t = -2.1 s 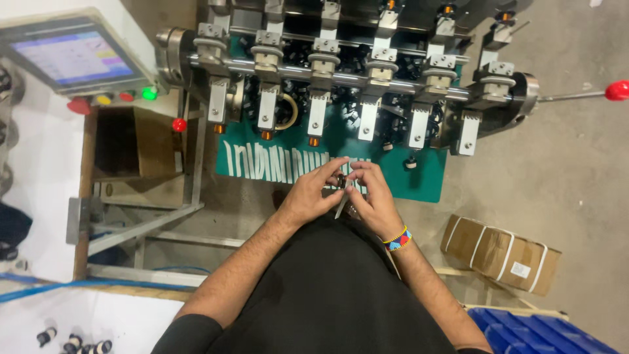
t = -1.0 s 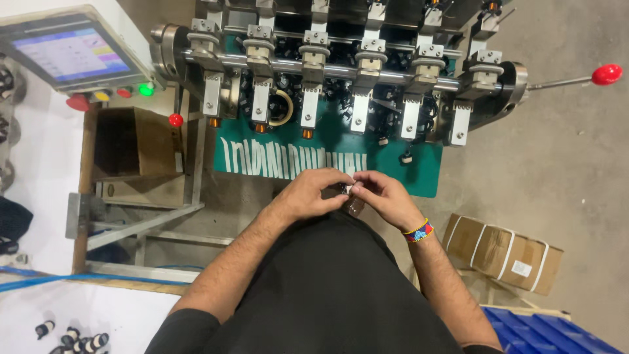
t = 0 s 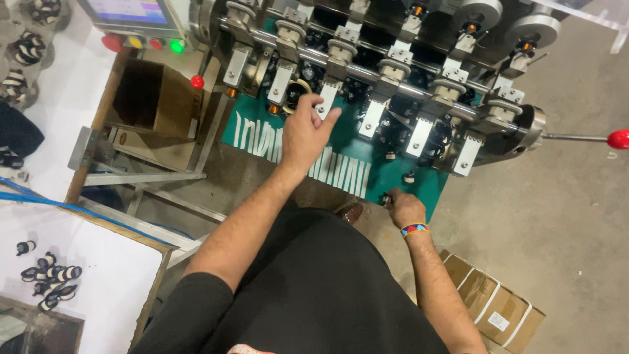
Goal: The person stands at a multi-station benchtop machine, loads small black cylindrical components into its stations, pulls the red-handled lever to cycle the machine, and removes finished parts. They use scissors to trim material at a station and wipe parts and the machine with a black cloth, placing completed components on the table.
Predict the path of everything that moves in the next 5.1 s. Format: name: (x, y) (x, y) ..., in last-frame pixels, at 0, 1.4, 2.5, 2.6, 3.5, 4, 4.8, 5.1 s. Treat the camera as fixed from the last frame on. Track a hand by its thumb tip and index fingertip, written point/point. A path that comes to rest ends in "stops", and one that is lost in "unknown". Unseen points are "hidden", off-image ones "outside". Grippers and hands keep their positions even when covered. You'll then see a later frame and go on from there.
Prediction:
copper coil on black bobbin: (387, 200) (393, 174) stops
copper coil on black bobbin: hidden (332, 162) (324, 173) (322, 174) (325, 167) (339, 190) (358, 181) (350, 176)
white tape strip: (366, 180) (366, 180) (366, 180) (364, 179) (324, 171) (339, 186) (366, 189) (347, 189)
left hand: (341, 120)/(326, 111) (328, 175)/(336, 156) (322, 181)/(324, 165) (320, 182)/(322, 166) (324, 175)/(334, 165) (335, 188)/(345, 180) (357, 191)/(359, 176) (349, 182)/(351, 170)
right hand: (385, 197)/(389, 191) (345, 182)/(331, 195) (368, 166)/(373, 159) (367, 160)/(369, 160) (335, 200)/(334, 198) (353, 183)/(360, 167) (375, 189)/(380, 177) (357, 192)/(362, 182)

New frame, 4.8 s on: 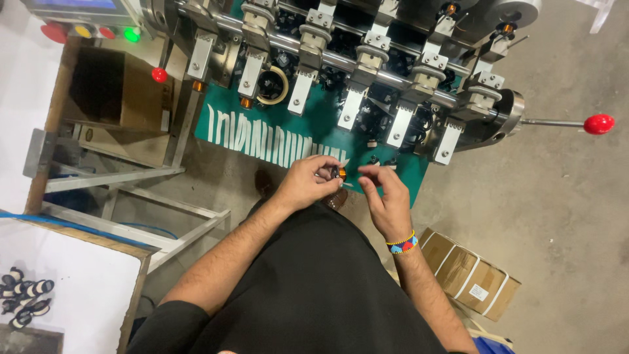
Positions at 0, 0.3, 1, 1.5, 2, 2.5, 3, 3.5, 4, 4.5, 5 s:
copper coil on black bobbin: (339, 173) (331, 167) (303, 162) (302, 172) (326, 180) (353, 194) (362, 186) (351, 174) (339, 159) stops
copper coil on black bobbin: (246, 102) (246, 102) (246, 102) (246, 102) (246, 102) (246, 102) (246, 102) (246, 102) (241, 108) (288, 176) (351, 172)
white tape strip: (347, 184) (329, 185) (297, 167) (299, 169) hidden hidden hidden hidden hidden hidden hidden
left hand: (339, 182)/(341, 167) (330, 174)/(332, 160) (306, 174)/(312, 158) (301, 183)/(308, 166) (325, 190)/(329, 177) (350, 182)/(346, 190) (319, 149)/(310, 157) (224, 100)/(223, 103) (259, 153)/(261, 156) (273, 173)/(282, 158) (334, 180)/(344, 159)
right hand: (357, 181)/(361, 168) (339, 185)/(343, 175) (312, 170)/(315, 164) (312, 174)/(317, 162) (334, 181)/(338, 176) (356, 202)/(356, 182) (363, 190)/(365, 182) (305, 150)/(308, 144) (274, 112)/(263, 117) (309, 175)/(301, 198) (357, 172)/(341, 192)

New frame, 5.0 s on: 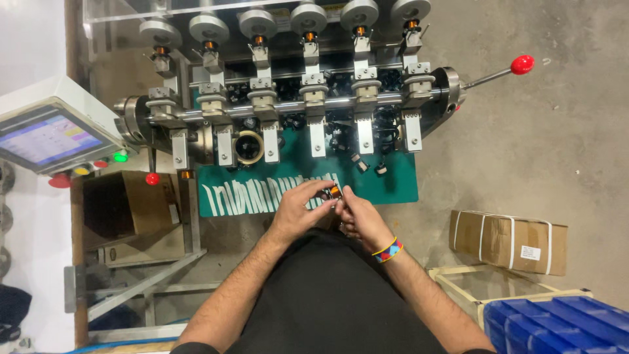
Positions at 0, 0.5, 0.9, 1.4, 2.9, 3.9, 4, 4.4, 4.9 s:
copper coil on black bobbin: (330, 185) (330, 185) (334, 188) (339, 191) (366, 171) stops
copper coil on black bobbin: (333, 193) (348, 219) (329, 195) (268, 207) (304, 201) (267, 221) (267, 221) (285, 219) (344, 201)
white tape strip: (335, 188) (335, 188) (335, 188) (335, 188) (315, 212) (286, 221) (286, 220) (297, 220) hidden
left hand: (329, 205)/(330, 183) (337, 221)/(341, 208) (326, 204)/(326, 187) (281, 217)/(277, 202) (312, 211)/(312, 189) (274, 228)/(283, 213) (272, 229)/(284, 209) (296, 224)/(300, 210) (284, 165)/(277, 168)
right hand: (347, 190)/(341, 212) (351, 204)/(349, 208) (323, 225)/(323, 228) (340, 193)/(342, 181) (319, 201)/(318, 185) (297, 218)/(296, 213) (298, 218)/(297, 212) (301, 212)/(301, 209) (344, 202)/(343, 193)

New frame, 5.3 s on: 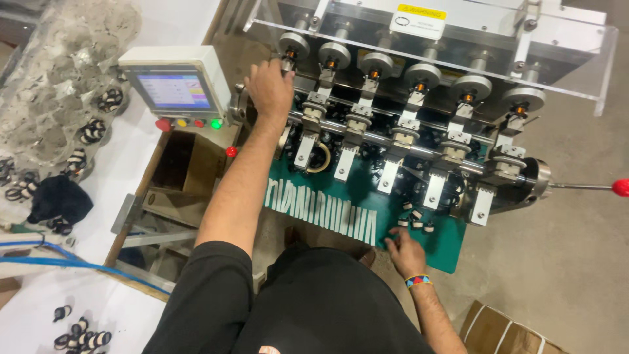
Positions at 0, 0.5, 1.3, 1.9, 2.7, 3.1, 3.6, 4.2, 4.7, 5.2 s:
copper coil on black bobbin: hidden hidden hidden (265, 165) (309, 199) (351, 214) (332, 221) (342, 218) (323, 209) (314, 224)
white tape strip: (374, 227) (374, 227) (374, 227) (374, 227) (374, 227) (374, 227) (374, 227) (343, 236) (338, 231) (320, 230)
left hand: (292, 70)/(281, 66) (289, 74)/(282, 76) (276, 143)/(262, 133) (284, 184)/(287, 189) (312, 209)/(324, 201) (348, 226)/(357, 210) (329, 230)/(329, 213) (342, 234)/(350, 208) (331, 224)/(337, 208) (314, 225)/(325, 227)
right hand: (388, 238)/(394, 230) (391, 280)/(395, 273) (355, 253)/(359, 244) (284, 166)/(280, 171) (327, 233)/(319, 240) (346, 237)/(346, 242) (375, 223)/(379, 212) (352, 233)/(353, 224) (338, 253)/(333, 254) (330, 233)/(329, 230)

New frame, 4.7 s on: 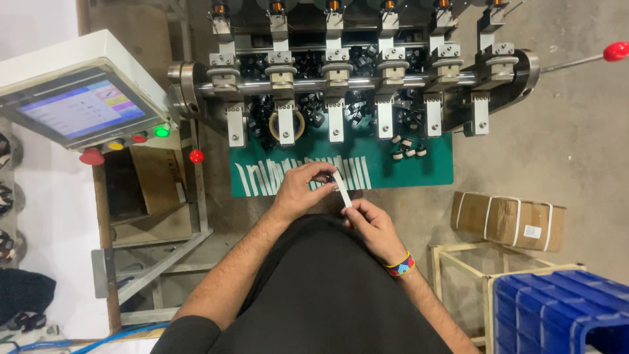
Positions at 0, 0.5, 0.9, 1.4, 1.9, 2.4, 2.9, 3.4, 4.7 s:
copper coil on black bobbin: (331, 177) (328, 195) (332, 198) (381, 198) (412, 185) (417, 163) stops
white tape strip: (343, 190) (326, 196) (331, 198) (379, 201) hidden hidden hidden hidden hidden
left hand: (335, 186)/(334, 168) (316, 194)/(326, 190) (328, 201)/(334, 190) (376, 204)/(374, 194) (394, 176)/(383, 185) (350, 119)/(324, 89) (352, 128)/(341, 103) (352, 139)/(351, 114) (339, 151)/(355, 152)
right hand: (350, 210)/(344, 212) (339, 196)/(336, 193) (343, 194)/(342, 178) (388, 196)/(387, 191) (404, 188)/(404, 178) (408, 214)/(408, 206) (411, 243)/(409, 244) (401, 248)/(400, 249) (349, 160)/(355, 153)

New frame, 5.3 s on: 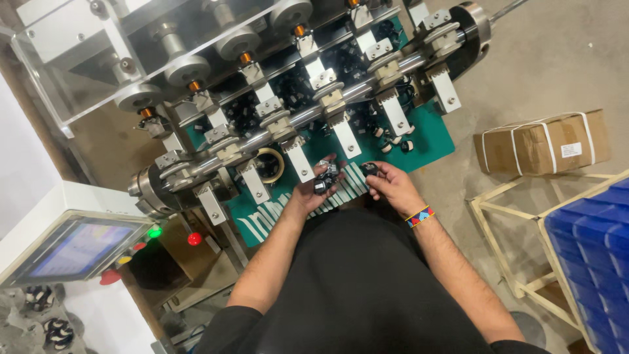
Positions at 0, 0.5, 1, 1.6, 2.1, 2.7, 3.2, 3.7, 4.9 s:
handful of empty black bobbins: (325, 178) (347, 176) (367, 183) (372, 177) (360, 187) (347, 192) (362, 197) (357, 201) (316, 214)
empty black bobbin: (370, 170) (445, 131) (439, 118) (445, 114) stops
empty black bobbin: hidden hidden hidden (413, 161) (397, 137) stops
empty black bobbin: hidden hidden hidden hidden hidden hidden (365, 172) (360, 173) (329, 179)
left hand: (327, 161)/(338, 151) (351, 162)/(348, 156) (374, 170)/(368, 168) (376, 162)/(374, 160) (366, 175)/(358, 163) (350, 180)/(343, 171) (359, 167)/(358, 172) (346, 169)/(359, 182) (312, 194)/(314, 190)
right hand: (370, 177)/(365, 167) (437, 133)/(430, 130) (422, 122)/(411, 123) (394, 167)/(392, 156) (384, 137)/(386, 134) (392, 132)/(392, 131) (371, 171)/(364, 164) (368, 177)/(360, 168) (328, 181)/(325, 177)

